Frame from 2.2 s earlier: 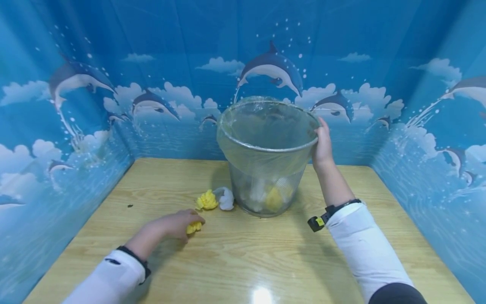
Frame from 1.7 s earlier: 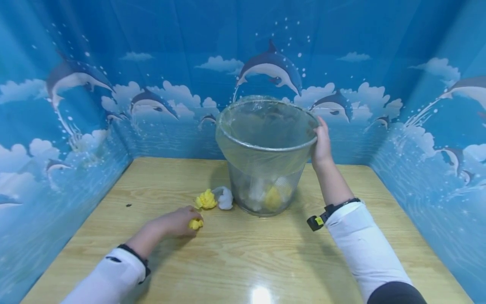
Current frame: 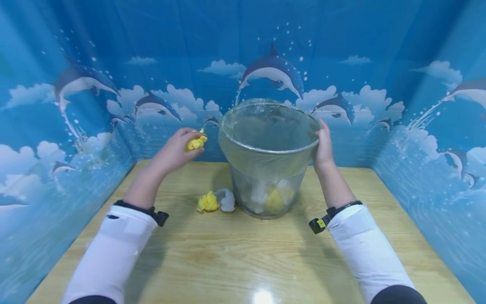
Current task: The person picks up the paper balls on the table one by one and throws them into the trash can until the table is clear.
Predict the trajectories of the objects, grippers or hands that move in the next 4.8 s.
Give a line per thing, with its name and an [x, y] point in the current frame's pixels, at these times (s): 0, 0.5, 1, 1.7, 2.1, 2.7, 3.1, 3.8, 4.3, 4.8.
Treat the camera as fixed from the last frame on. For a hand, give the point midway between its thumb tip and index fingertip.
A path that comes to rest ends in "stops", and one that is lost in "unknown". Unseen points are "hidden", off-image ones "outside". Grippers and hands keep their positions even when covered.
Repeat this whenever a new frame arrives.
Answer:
yellow crumpled paper ball: [196, 143] [201, 125] [213, 114] [247, 112] [258, 114] [266, 117] [264, 124] [266, 182] stops
left hand: [202, 142] [209, 124] [221, 113] [253, 113] [265, 115] [272, 117] [272, 111] unknown

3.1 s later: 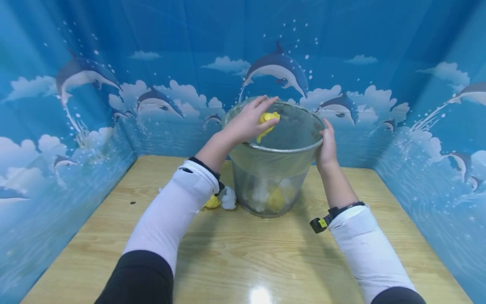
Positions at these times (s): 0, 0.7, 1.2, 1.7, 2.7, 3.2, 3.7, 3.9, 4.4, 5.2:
yellow crumpled paper ball: [267, 122] [269, 180] stops

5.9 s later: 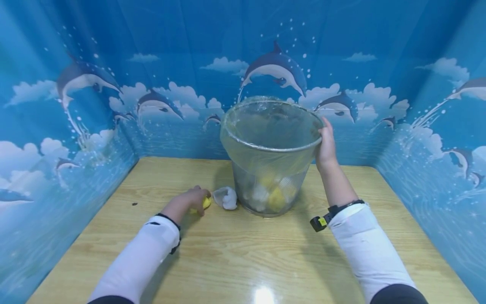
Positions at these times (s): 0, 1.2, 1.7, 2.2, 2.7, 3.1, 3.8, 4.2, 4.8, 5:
yellow crumpled paper ball: [204, 203] [206, 189] [205, 172] [203, 155] [203, 135] [205, 119] [227, 99] [247, 101] [265, 100] [268, 103]
left hand: [205, 206] [207, 191] [207, 173] [205, 154] [205, 132] [207, 115] [231, 95] [251, 97] [270, 97] [274, 101]

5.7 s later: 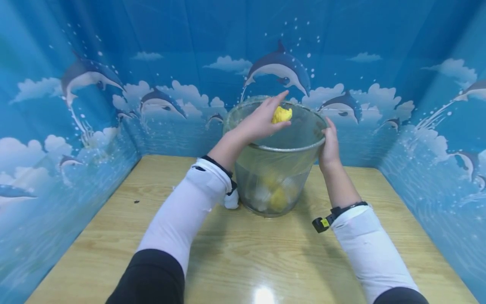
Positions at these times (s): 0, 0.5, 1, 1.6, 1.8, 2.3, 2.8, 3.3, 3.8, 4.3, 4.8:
yellow crumpled paper ball: [282, 115] [286, 187] stops
left hand: [289, 107] [287, 108] [265, 104] [226, 111] [223, 121] [223, 153] [231, 175] [233, 184] [235, 192] [232, 197] [228, 196]

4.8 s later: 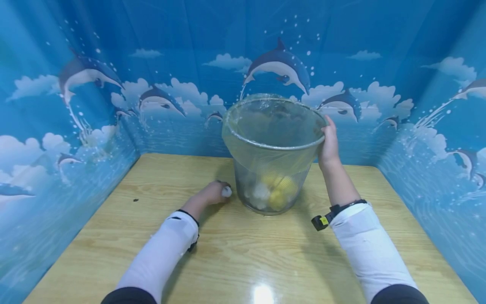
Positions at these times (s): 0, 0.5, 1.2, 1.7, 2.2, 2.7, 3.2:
white crumpled paper ball: [226, 192] [222, 182] [211, 153] [205, 130] [211, 111] [227, 99] hidden
left hand: [227, 194] [224, 184] [212, 152] [206, 128] [213, 108] [228, 96] unknown

